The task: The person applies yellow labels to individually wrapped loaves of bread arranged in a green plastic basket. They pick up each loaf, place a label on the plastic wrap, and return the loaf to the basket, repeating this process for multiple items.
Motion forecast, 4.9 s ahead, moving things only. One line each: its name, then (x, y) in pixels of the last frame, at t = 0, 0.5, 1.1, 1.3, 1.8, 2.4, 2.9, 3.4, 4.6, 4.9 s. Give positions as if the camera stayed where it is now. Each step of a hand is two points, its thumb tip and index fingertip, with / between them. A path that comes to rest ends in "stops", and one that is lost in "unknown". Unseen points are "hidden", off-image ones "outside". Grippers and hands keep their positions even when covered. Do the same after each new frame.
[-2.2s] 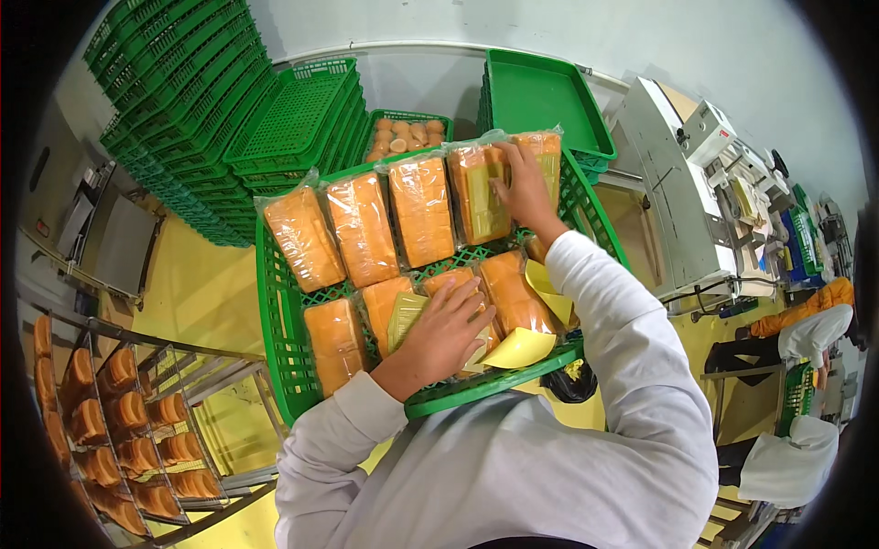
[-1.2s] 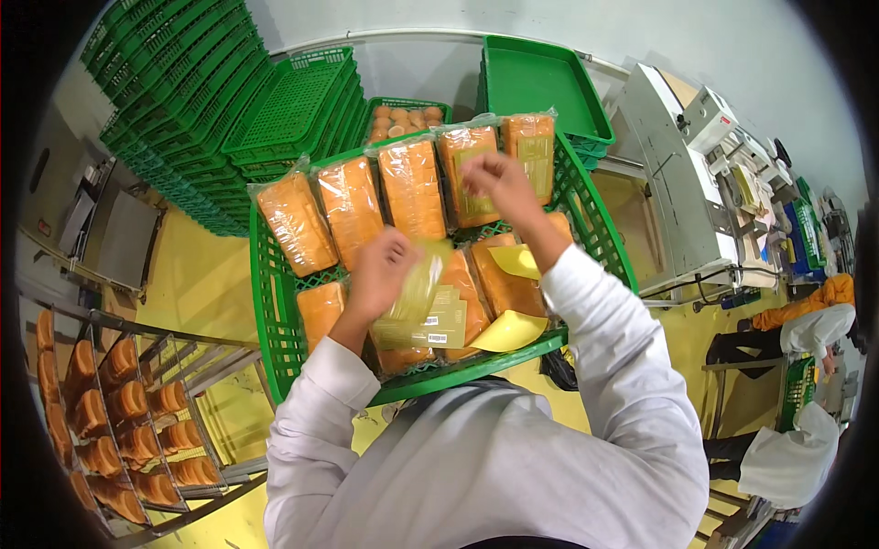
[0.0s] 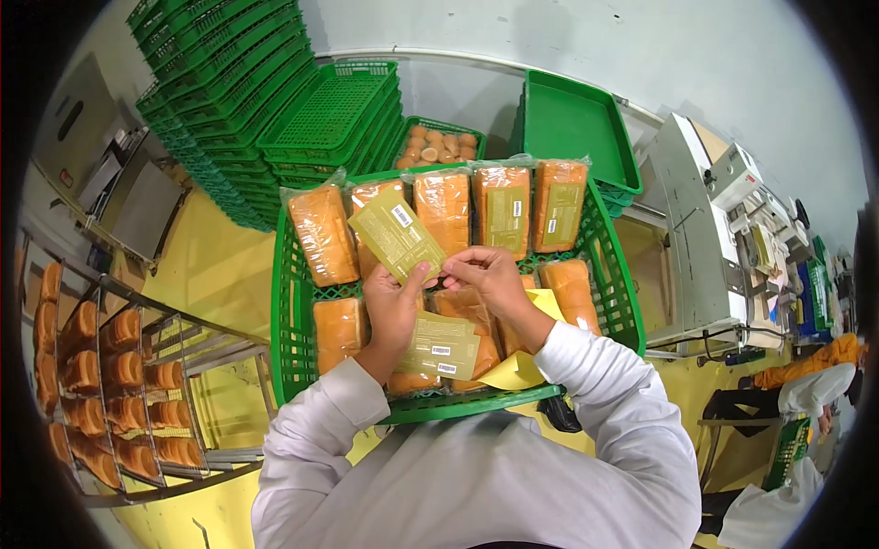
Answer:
olive-yellow barcode label: (397, 236) (398, 237) (408, 236) (406, 235) (406, 236) (406, 237) (461, 232) (458, 231) (446, 222) (446, 222)
yellow backing sheet: hidden hidden hidden hidden hidden (481, 227) (457, 288) (476, 297) (471, 297) (537, 310)
left hand: (425, 264)/(421, 256) (423, 262)/(421, 257) (427, 266)/(425, 264) (425, 265)/(422, 263) (428, 268)/(415, 249) (364, 246)/(368, 246) (440, 278)/(436, 273) (467, 333)/(485, 320) (470, 305)/(465, 301) (457, 310)/(449, 281)
right hand: (450, 263)/(446, 261) (451, 267)/(449, 264) (455, 270)/(454, 268) (453, 271)/(450, 269) (452, 269)/(451, 269) (524, 213)/(527, 220) (526, 199)/(499, 212) (478, 203)/(476, 197) (459, 245)/(450, 245) (544, 294)/(529, 277)

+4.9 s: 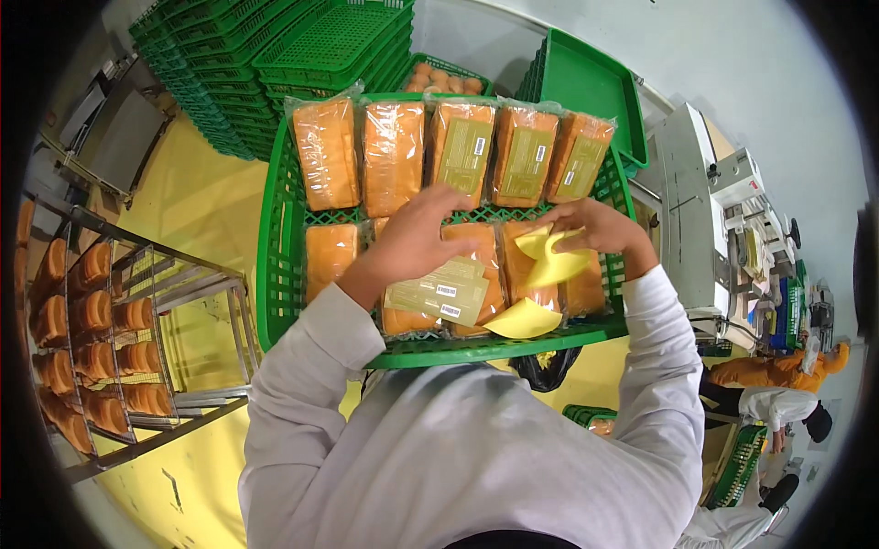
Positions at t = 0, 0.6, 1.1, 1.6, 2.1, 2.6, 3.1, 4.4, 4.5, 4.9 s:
olive-yellow barcode label: (435, 284) (450, 272) (429, 166) (429, 158) (447, 177) (426, 158) (460, 201) (393, 156) (395, 156) (384, 164)
yellow backing sheet: (552, 258) (535, 271) hidden hidden hidden hidden hidden hidden hidden hidden
left hand: (471, 246)/(466, 214) (445, 264)/(452, 243) (437, 183)/(423, 165) (459, 200)/(447, 185) (462, 208)/(448, 190) (458, 199)/(433, 172) (468, 210)/(469, 205) (487, 297)/(496, 269) (487, 296)/(496, 266) (484, 307)/(495, 277)
right hand: (558, 243)/(543, 224) (490, 203)/(482, 192) (465, 214)/(465, 216) (474, 206)/(467, 205) (474, 213)/(471, 206) (475, 206)/(468, 204) (471, 212)/(466, 210) (422, 123)/(416, 108) (419, 126)/(413, 111) (395, 152)/(393, 137)

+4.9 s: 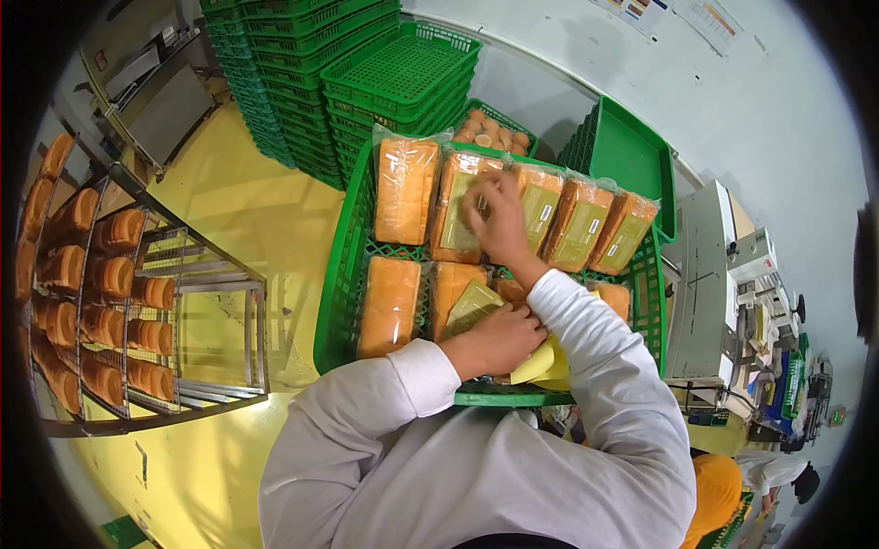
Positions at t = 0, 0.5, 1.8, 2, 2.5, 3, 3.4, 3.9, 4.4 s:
olive-yellow barcode label: (474, 303) (510, 337) (506, 319) (508, 311) (474, 222) (503, 220) (506, 223) (514, 231) (511, 222)
left hand: (527, 359)/(540, 333) (485, 338)/(516, 310) (513, 295)/(508, 283) (517, 298)/(510, 288) (456, 206)/(455, 206) (525, 257)/(512, 237) (526, 260)/(516, 244) (528, 266)/(517, 251) (531, 264)/(509, 228)
right hand: (470, 202)/(472, 189) (511, 160)/(500, 158) (523, 300)/(523, 278) (519, 286)/(527, 267) (519, 274)/(520, 271) (538, 269)/(533, 266) stops

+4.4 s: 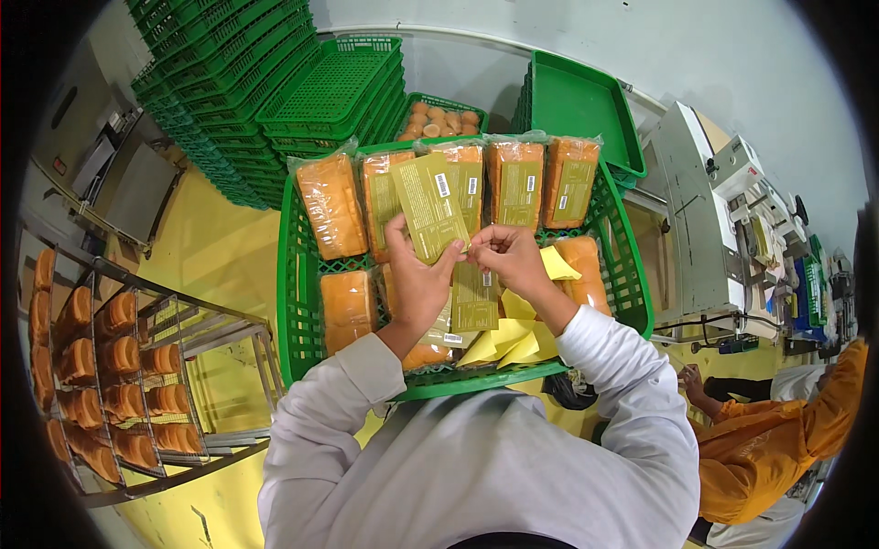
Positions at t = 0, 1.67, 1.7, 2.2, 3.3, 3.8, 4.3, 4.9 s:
olive-yellow barcode label: (430, 207) (330, 216) (326, 217) (331, 212) stops
yellow backing papers: (511, 342) (511, 342) (511, 342) (511, 342) (510, 336) (543, 291) (559, 268) (567, 319)
left hand: (460, 243)/(428, 214) (481, 283)/(480, 261) (481, 283)/(479, 262) (481, 291)/(482, 280) (495, 355)/(505, 327) (569, 322)/(582, 280) (584, 254)/(576, 249) (610, 319)/(625, 257)
right hand: (471, 248)/(470, 249) (343, 186)/(328, 171) (343, 187)/(326, 172) (322, 130)/(316, 126) (499, 367)/(503, 312) (529, 282)/(522, 263) (597, 268)/(575, 246) (565, 309)/(558, 291)

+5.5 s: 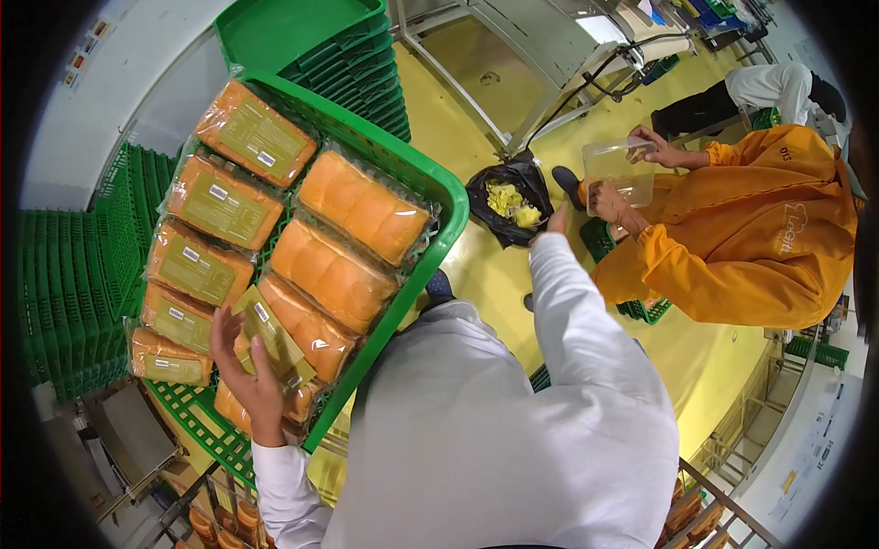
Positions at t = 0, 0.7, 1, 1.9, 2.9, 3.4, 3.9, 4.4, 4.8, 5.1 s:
stack of olive-yellow labels: (272, 340) (287, 349) (306, 347) (253, 319) (222, 287) (303, 223) (313, 234) (365, 265) (382, 310) (397, 320)
olive-yellow barcode label: hidden (243, 336) (284, 383) (233, 357) (190, 373) (278, 253) (271, 271) (293, 326) (286, 388) (311, 381)
wrapped bread loaf: (233, 405) (233, 405) (233, 405) (258, 426) (227, 508) (198, 482) stops
wrapped bread loaf: (246, 356) (246, 356) (246, 356) (246, 356) (254, 460) (253, 436) (238, 432) stops
wrapped bread loaf: (308, 325) (308, 325) (308, 325) (308, 325) (308, 325) (308, 325) (319, 309) (294, 345) (307, 371) (293, 381)
wrapped bread loaf: (331, 274) (331, 274) (331, 274) (331, 274) (331, 274) (331, 274) (331, 274) (314, 294) (296, 315) (314, 313)
left hand: (254, 338)/(221, 309) (246, 372)/(222, 351) (292, 385)/(244, 348) (234, 379)/(227, 384) (279, 473)/(241, 446) (302, 445)/(276, 431) (286, 306)/(267, 285) (308, 383)/(267, 343) (331, 428)/(305, 388) (319, 438)/(286, 393)
right hand: (559, 200)/(543, 201) (261, 320)/(247, 292) (280, 362)/(254, 339) (232, 339)/(236, 317) (201, 321)/(192, 304) (281, 227)/(283, 217) (278, 248)/(272, 228) (324, 289)/(307, 267) (319, 338)/(306, 305) (346, 349)/(333, 323)

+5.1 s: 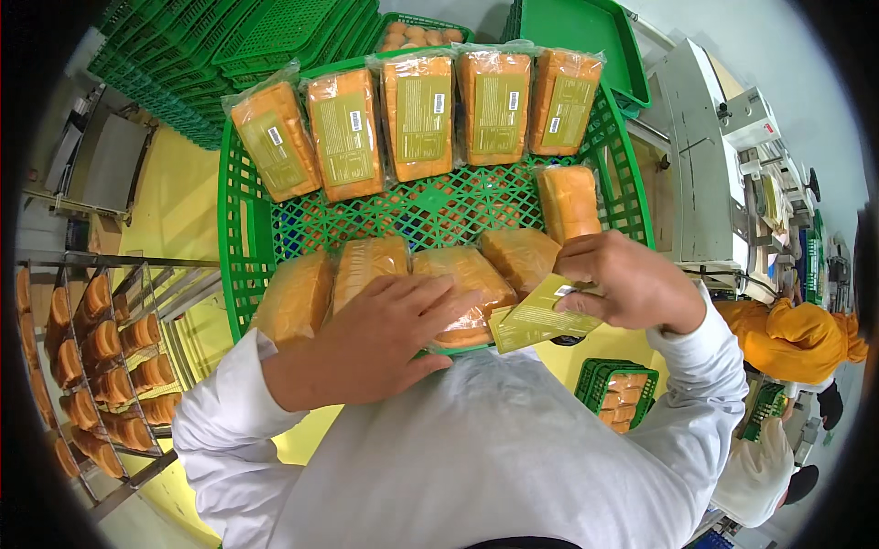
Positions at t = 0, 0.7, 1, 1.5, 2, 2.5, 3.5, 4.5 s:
stack of olive-yellow labels: (543, 316) (555, 414) (547, 410) (581, 404) (477, 177) (439, 207) stops
olive-yellow barcode label: (547, 313) (596, 407) (598, 402) (616, 400) (551, 144) (281, 295) (188, 324) (177, 266)
wrapped bread loaf: (523, 259) (549, 284) stops
wrapped bread loaf: (570, 205) (576, 233) (622, 220) (639, 279) (600, 272) stops
left hand: (443, 358)/(473, 298) (570, 188)/(539, 175) (618, 227)/(618, 175) (618, 314)/(669, 268) (356, 265)/(327, 160) (335, 324)/(321, 294) (232, 350)/(226, 348) (204, 329)/(170, 307)
right hand: (566, 311)/(574, 287) (602, 408)/(590, 382) (598, 408)/(595, 380) (623, 398)/(620, 368) (568, 121)/(561, 121) (370, 304)/(369, 279) (253, 362)/(249, 348) (225, 333)/(231, 326)

